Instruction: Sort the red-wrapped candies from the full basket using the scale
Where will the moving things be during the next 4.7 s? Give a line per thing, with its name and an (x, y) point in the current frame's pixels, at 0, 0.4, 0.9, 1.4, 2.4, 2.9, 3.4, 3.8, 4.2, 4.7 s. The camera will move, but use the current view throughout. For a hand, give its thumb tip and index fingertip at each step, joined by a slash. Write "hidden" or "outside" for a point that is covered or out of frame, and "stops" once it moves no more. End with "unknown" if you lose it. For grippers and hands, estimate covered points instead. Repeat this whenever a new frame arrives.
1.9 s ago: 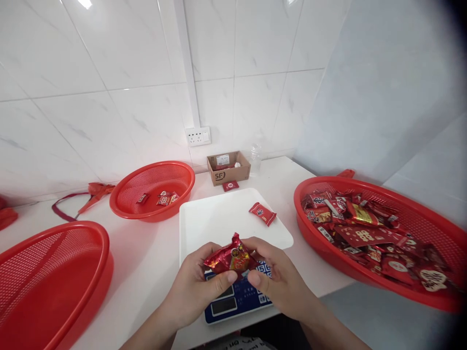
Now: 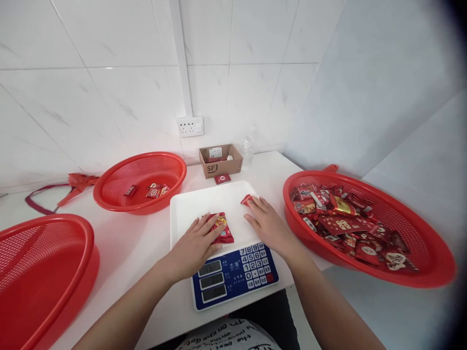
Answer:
red candy packet with gold label: (221, 228) (217, 227) (222, 219) stops
small red candy with dark lettering: (249, 201) (234, 218) (243, 231) stops
left hand: (220, 242)/(225, 223) (212, 237)/(218, 225) (233, 250)/(238, 222) unknown
right hand: (246, 215)/(242, 203) (238, 231)/(226, 222) (269, 231)/(256, 220) (316, 228)/(306, 217) (310, 213)/(303, 207) (319, 207)/(315, 194) unknown

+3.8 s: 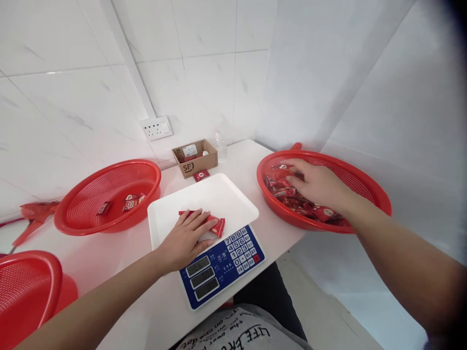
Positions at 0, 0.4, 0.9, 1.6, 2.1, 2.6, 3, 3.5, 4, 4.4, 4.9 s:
red candy packet with gold label: (186, 215) (186, 215) (186, 215) (186, 215) (186, 215) (186, 215) (186, 215) (186, 215) (189, 211) (184, 208) (179, 204)
small red candy with dark lettering: (216, 226) (216, 226) (216, 226) (216, 226) (216, 226) (216, 226) (216, 226) (216, 226) (216, 226) (217, 227) (201, 233)
plain red candy packet: hidden (206, 197) (204, 196) (195, 199) (195, 199) (195, 199) (195, 199) (195, 199) (195, 199) (191, 195) (204, 193)
white packet with red characters: hidden hidden (267, 203) (242, 208) (222, 208) (223, 222) (233, 190) (224, 203) (216, 207) (219, 205) (219, 215)
left hand: (212, 241)/(217, 221) (204, 243)/(208, 220) (215, 220)/(214, 199) (218, 214)/(215, 202) (226, 215)/(228, 219) (228, 226)/(228, 238) (229, 261)/(226, 268) (212, 268)/(213, 245) (206, 242)/(205, 219) (222, 209)/(211, 192) (216, 228)/(223, 210)
right hand: (288, 177)/(280, 165) (223, 185)/(217, 174) (252, 184)/(247, 172) (238, 185)/(237, 176) (218, 202)/(210, 201) (217, 211)/(214, 221) (231, 183)/(231, 195) (223, 205)/(218, 197) (232, 208)/(226, 194) (287, 204)/(286, 190) (285, 206)/(284, 192)

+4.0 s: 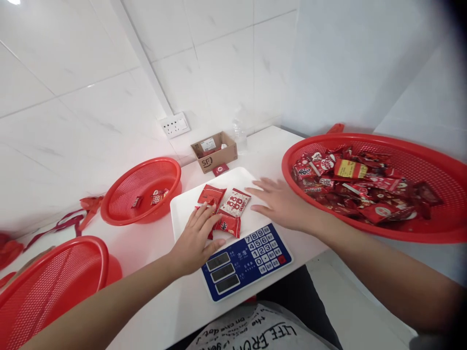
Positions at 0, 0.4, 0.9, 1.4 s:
red candy packet with gold label: (202, 210) (198, 206) (193, 202) (196, 197)
small red candy with dark lettering: (229, 226) (234, 226) (217, 232) hidden
plain red candy packet: (212, 195) (208, 192) (221, 189) (225, 191)
white packet with red characters: (235, 203) (237, 201) (239, 211) (238, 213)
left hand: (224, 239)/(223, 215) (240, 205)/(229, 187) (235, 225)/(242, 206) (240, 211)/(230, 190)
right hand: (252, 204)/(246, 189) (320, 201)/(320, 183) (318, 202)/(317, 186) (315, 204)/(316, 187)

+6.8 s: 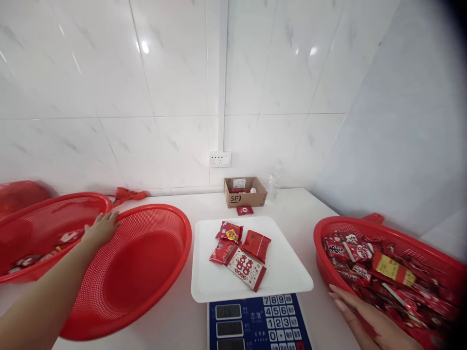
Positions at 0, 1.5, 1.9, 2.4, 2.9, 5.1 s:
small red candy with dark lettering: (223, 253) (225, 252) (190, 239) (148, 222) stops
white packet with red characters: (246, 267) (246, 267) (246, 267) (250, 269) (199, 220) hidden
red plastic basket: (131, 267) (155, 222) stops
left hand: (119, 218)/(118, 212) (220, 260)/(229, 248) (193, 227)/(194, 216) (243, 280)/(251, 262) (190, 227)/(194, 223) unknown
right hand: (336, 308)/(328, 290) (277, 286)/(272, 270) (277, 286)/(271, 271) (278, 287)/(271, 273) (278, 289)/(272, 276) (329, 275)/(319, 259)

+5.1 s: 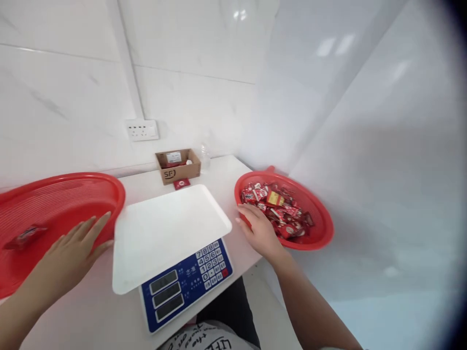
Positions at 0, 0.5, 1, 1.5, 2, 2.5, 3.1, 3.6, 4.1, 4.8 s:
dark red packet with gold characters: hidden hidden hidden hidden (187, 223) (150, 238) (157, 239) (157, 239) (156, 240) (158, 244)
small red candy with white label: hidden hidden hidden hidden hidden hidden hidden (265, 211) (238, 200) (186, 235)
right hand: (240, 218)/(235, 209) (264, 228)/(255, 211) (264, 223)/(256, 205) (272, 209)/(273, 194) (198, 215)/(189, 201) (215, 216)/(211, 200) (262, 231)/(254, 222) (257, 214)/(258, 210) (232, 199)/(233, 199) (192, 218)/(195, 198)

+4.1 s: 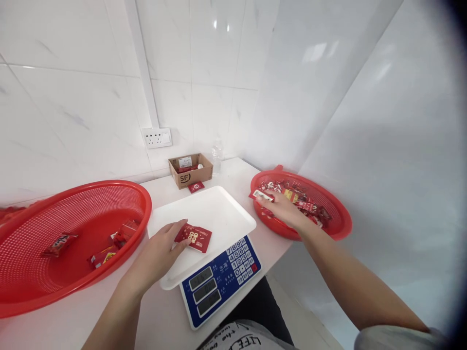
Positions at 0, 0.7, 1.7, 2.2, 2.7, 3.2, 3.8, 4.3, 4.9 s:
small red candy with white label: (263, 196) (216, 233) (216, 233) (216, 233) (216, 233) (216, 233) (216, 233) (216, 233) (217, 238)
small dark red patterned candy: hidden (228, 214) (219, 220) stops
small orange-red candy: hidden hidden hidden hidden hidden (288, 217) (229, 215) (196, 232) (197, 229)
left hand: (187, 235)/(186, 220) (188, 247)/(199, 237) (176, 226)/(179, 222) (182, 230)/(184, 223) (183, 232)/(186, 224) (183, 232)/(187, 223) (194, 248)/(198, 234) (190, 250)/(199, 238) (199, 252)/(201, 229)
right hand: (256, 196)/(255, 197) (219, 217)/(218, 198) unknown

